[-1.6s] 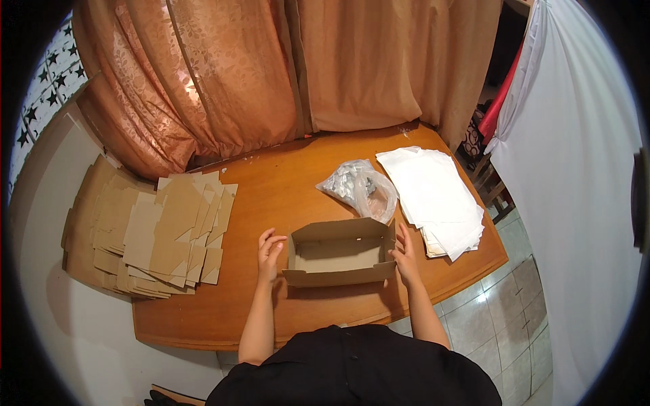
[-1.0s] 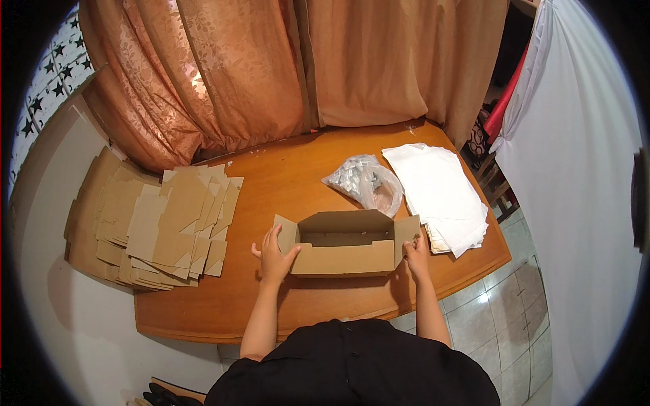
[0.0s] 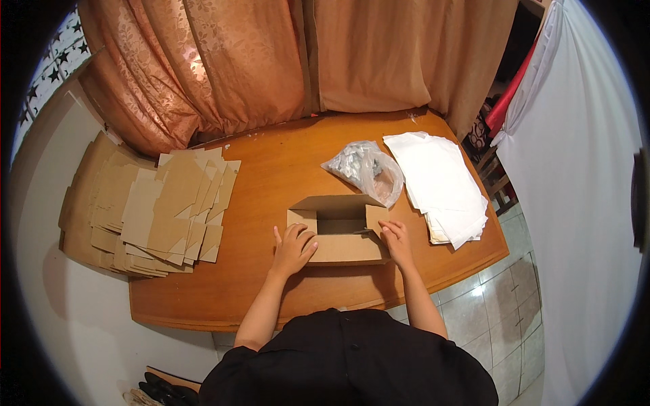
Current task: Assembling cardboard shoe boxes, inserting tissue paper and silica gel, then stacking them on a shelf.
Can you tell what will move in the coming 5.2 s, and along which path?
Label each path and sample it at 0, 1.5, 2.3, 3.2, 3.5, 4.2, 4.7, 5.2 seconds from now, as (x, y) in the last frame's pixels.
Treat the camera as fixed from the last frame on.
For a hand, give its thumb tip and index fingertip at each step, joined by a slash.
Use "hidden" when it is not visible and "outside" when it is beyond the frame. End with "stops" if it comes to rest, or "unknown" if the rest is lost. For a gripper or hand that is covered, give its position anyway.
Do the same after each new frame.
brown cardboard shoe box: (339, 232) (338, 236) (333, 234) (333, 234) (328, 234) (325, 245) (330, 242) (328, 250)
left hand: (315, 244)/(313, 236) (365, 232)/(359, 233) (313, 236)/(310, 237) (302, 230)/(281, 216) (269, 219)/(277, 222) (283, 277)/(278, 261) (326, 279)/(327, 258) (336, 287)/(328, 262)
right hand: (380, 232)/(383, 218) (376, 226)/(382, 203) (374, 224)/(376, 210) (367, 224)/(384, 206) (386, 204)/(378, 210) (379, 260)/(381, 245) (342, 277)/(339, 255) unknown

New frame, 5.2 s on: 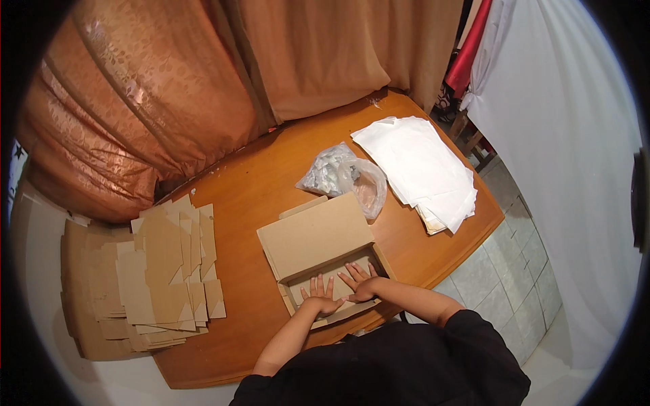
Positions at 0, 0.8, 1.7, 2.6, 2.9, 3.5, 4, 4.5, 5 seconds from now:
white tissue paper sheet: (418, 168) (417, 167) (464, 190) (336, 275) (342, 277) (339, 273) (343, 274) (342, 283) (338, 286)
left hand: (347, 301)/(330, 278) (354, 259)/(355, 241) (431, 210)/(429, 205) (273, 261)/(270, 264) (298, 261)/(284, 262) (358, 284)/(366, 266) (356, 284)/(364, 268) (355, 276)/(364, 265) (351, 291)/(342, 306)

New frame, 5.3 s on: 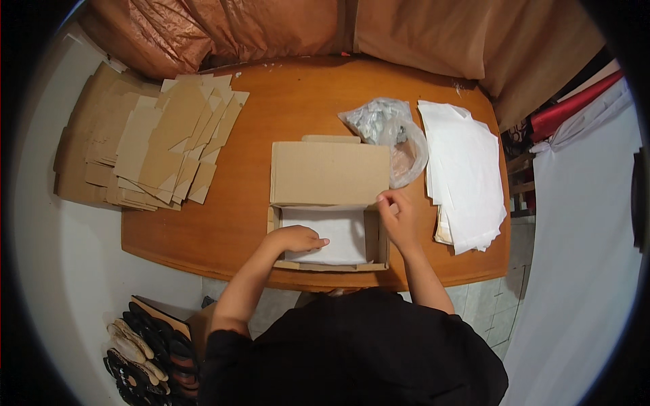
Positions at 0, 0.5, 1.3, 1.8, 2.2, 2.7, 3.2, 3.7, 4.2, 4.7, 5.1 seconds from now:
brown cardboard shoe box: (329, 205) (329, 205) (329, 205) (329, 205) (329, 205) (329, 205) (332, 203) (323, 238) (321, 237) (325, 233) (325, 231)
small silica gel packet: hidden hidden hidden (410, 145) (411, 151) (315, 228) (315, 228) (315, 228) hidden hidden hidden
left hand: (327, 247)/(312, 252) (316, 229)/(320, 214) (312, 265)/(310, 260) (312, 216)/(310, 215) (318, 247)/(323, 236) (292, 234)/(293, 219) (302, 266)/(303, 254) (289, 259)/(249, 232) (294, 248)/(265, 225) (293, 253)/(283, 237) (292, 251)/(284, 239)
right hand: (381, 197)/(382, 198) (394, 153)/(393, 145) (402, 161)/(401, 149) (404, 163)/(407, 153) (410, 163)/(415, 155) (363, 222)/(374, 192) (392, 183)/(408, 169) (361, 254)/(401, 223) (342, 271)/(390, 249) (348, 277)/(369, 254) (367, 258)/(378, 240)

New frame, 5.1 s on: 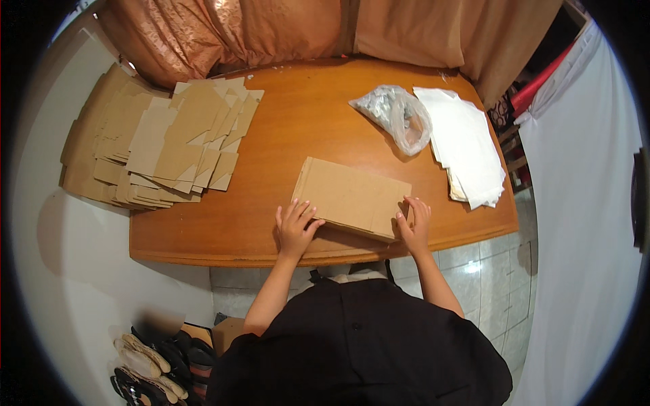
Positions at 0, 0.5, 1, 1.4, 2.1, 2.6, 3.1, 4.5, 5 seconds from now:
brown cardboard shoe box: (351, 199) (338, 201) (290, 262) outside hidden hidden hidden hidden hidden
left hand: (321, 223)/(313, 211) (356, 250)/(326, 228) (348, 301)/(294, 309) outside unknown
right hand: (395, 218)/(402, 198) (389, 207)/(382, 189) (365, 274)/(341, 237) outside/(283, 405) unknown

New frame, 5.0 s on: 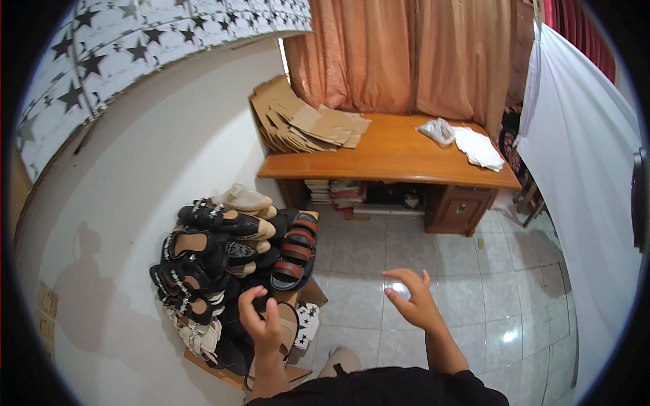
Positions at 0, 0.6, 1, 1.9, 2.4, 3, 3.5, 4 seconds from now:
brown cardboard shoe box: (325, 126) (325, 126) (325, 126) (324, 124) (335, 113) (358, 119) (404, 132) (413, 124)
left hand: (270, 301)/(260, 289) (329, 210)/(327, 207) (345, 167)/(342, 168) (335, 152)/(337, 144) (325, 119)/(326, 120) (309, 100)/(312, 104) (376, 105)/(379, 111) (391, 110)/(387, 111)
right hand: (387, 293)/(385, 278) (373, 206)/(370, 194) (369, 169)/(367, 165) (351, 144)/(349, 143) (363, 147)/(361, 146) (409, 130)/(406, 133) (434, 150)/(425, 153) (444, 133)/(441, 133)

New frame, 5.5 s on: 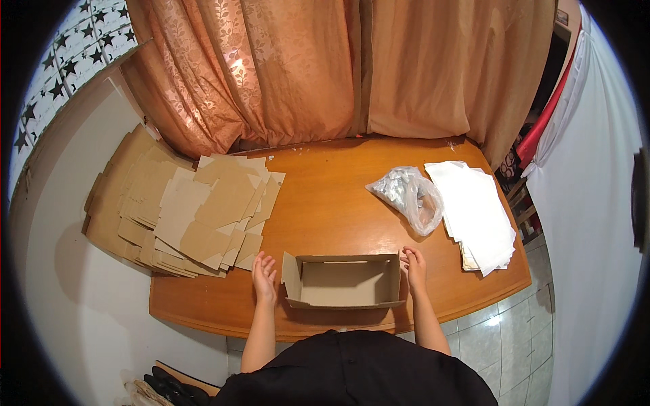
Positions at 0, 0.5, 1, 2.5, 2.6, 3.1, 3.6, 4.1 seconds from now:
left hand: (260, 259)/(264, 253) (301, 297)/(283, 267) (300, 287)/(299, 272) (323, 288)/(317, 273) (314, 279)/(298, 260) (360, 294)/(357, 278) (375, 279)/(368, 269) (376, 270)/(369, 276)
right hand: (406, 252)/(404, 249) (401, 264)/(403, 242) (402, 265)/(400, 246) (382, 276)/(394, 245) (382, 276)/(393, 244) (382, 278)/(405, 240) (391, 276)/(411, 245) (376, 284)/(403, 249)

